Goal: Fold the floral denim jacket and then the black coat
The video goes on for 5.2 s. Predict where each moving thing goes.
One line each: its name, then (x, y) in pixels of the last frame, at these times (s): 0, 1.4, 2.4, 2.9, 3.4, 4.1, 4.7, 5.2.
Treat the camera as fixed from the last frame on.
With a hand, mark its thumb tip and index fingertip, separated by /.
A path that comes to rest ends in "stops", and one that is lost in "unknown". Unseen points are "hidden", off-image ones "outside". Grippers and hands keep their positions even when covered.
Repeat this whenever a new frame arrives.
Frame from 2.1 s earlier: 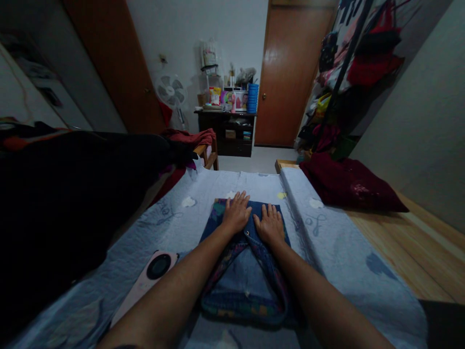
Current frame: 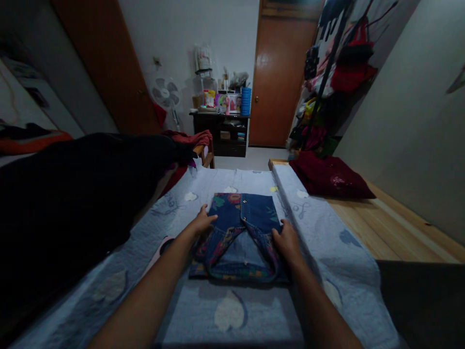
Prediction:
floral denim jacket: (242, 235) (242, 234) (246, 238) (244, 247) stops
left hand: (217, 216)/(209, 203) (218, 236)/(220, 221) (217, 217)/(230, 198) (210, 224)/(218, 211) (199, 269)/(185, 246) (212, 265)/(212, 255) (218, 256)/(218, 246) (213, 254)/(225, 253)
right hand: (275, 230)/(281, 219) (265, 227)/(262, 215) (268, 245)/(276, 229) (265, 259)/(265, 246) (284, 241)/(283, 229) (254, 219)/(255, 206) (240, 238)/(237, 230) (263, 208)/(264, 205)

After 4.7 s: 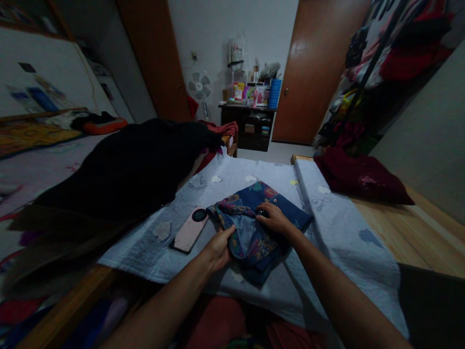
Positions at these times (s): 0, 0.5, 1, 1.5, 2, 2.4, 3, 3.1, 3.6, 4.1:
floral denim jacket: (258, 225) (258, 224) (259, 224) (260, 223) (263, 221) (266, 216) (260, 216) (259, 217) (258, 218) (256, 219)
left hand: (238, 225)/(238, 219) (234, 224)/(243, 226) (237, 226)/(237, 219) (236, 229)/(229, 217) (234, 217)/(229, 204) (238, 193)/(241, 183) (249, 179)/(255, 179) (250, 180)/(255, 179) (250, 181)/(253, 174) (234, 214)/(224, 202)
right hand: (257, 217)/(255, 210) (281, 196)/(282, 194) (275, 196)/(278, 201) unknown

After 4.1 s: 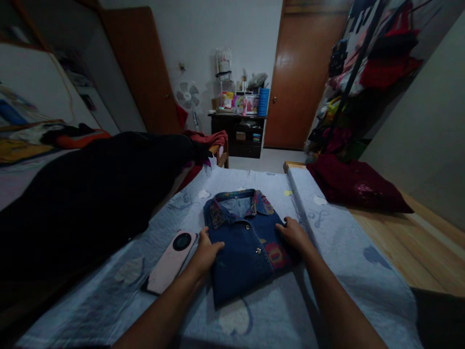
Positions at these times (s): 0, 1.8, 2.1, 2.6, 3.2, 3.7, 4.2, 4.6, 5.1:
floral denim jacket: (248, 242) (246, 256) (245, 256) (245, 258) (245, 258) (245, 257) (245, 264) stops
left hand: (222, 240)/(211, 224) (219, 205)/(222, 203) (217, 200)/(220, 197) (224, 200)/(226, 198) (231, 203)/(236, 199) (221, 226)/(238, 220) (231, 222)/(229, 213) (227, 219)/(239, 214) (231, 220)/(241, 217)
right hand: (276, 225)/(281, 222) (265, 209)/(265, 209) (267, 212)/(266, 206) (263, 202)/(264, 195) (256, 210)/(255, 208) (261, 220)/(254, 206) (258, 232)/(246, 224) (259, 233)/(248, 233) (261, 237)/(249, 236)

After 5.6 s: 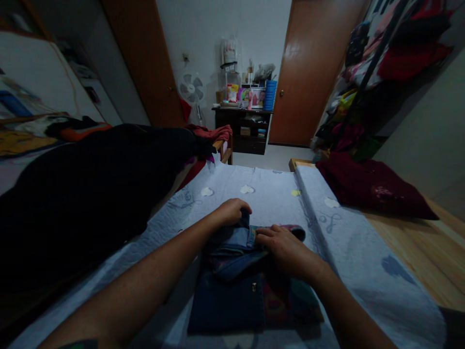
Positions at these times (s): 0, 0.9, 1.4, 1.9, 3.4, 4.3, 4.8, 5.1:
floral denim jacket: (251, 274) (251, 270) (250, 263) (250, 260) stops
left hand: (238, 216)/(252, 215) (254, 221)/(259, 211) (248, 212)/(256, 206) (241, 201)/(246, 198) (223, 209)/(225, 210) (249, 231)/(244, 216) stops
right hand: (268, 250)/(257, 250) (267, 223)/(261, 220) (273, 215)/(267, 202) (269, 210)/(268, 201) (270, 206)/(268, 205) (256, 221)/(261, 209) stops

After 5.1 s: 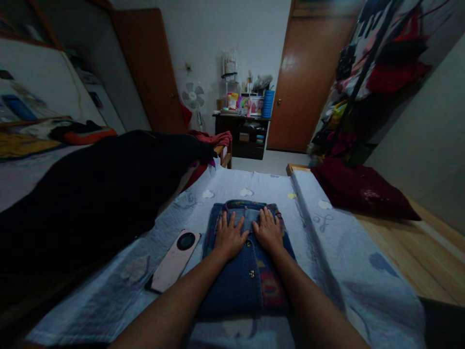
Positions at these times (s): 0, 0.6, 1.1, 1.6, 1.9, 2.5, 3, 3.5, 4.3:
left hand: (248, 232)/(243, 217) (252, 267)/(247, 241) (246, 268)/(241, 244) (247, 271)/(241, 249) (255, 279)/(253, 256) (251, 282)/(246, 255) (237, 281)/(230, 255) (230, 281)/(224, 258) (238, 264)/(235, 245)
right hand: (255, 223)/(261, 210) (257, 255)/(261, 238) (261, 257)/(264, 240) (269, 262)/(268, 246) (258, 269)/(255, 251) (260, 270)/(261, 250) (266, 267)/(272, 248) (273, 265)/(277, 249) (257, 261)/(260, 242)

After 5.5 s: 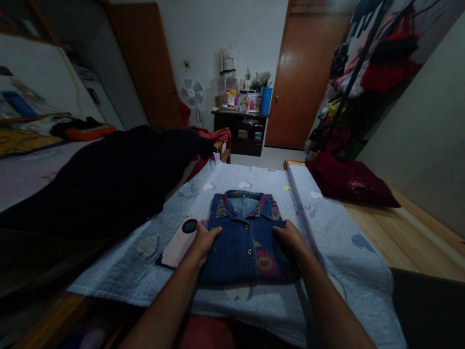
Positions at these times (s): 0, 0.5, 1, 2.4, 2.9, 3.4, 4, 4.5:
floral denim jacket: (246, 236) (246, 235) (248, 237) (360, 167) (359, 164) (360, 176) (355, 177) (353, 178)
left hand: (219, 225)/(213, 220) (226, 225)/(226, 227) (224, 231)/(225, 224) (341, 154)/(346, 146) unknown
right hand: (275, 227)/(278, 224) (273, 231)/(273, 217) (277, 237)/(272, 214) (387, 172)/(384, 153) (386, 166)/(388, 152) (386, 181)/(383, 175) (381, 177)/(383, 174) (346, 174)/(347, 169)

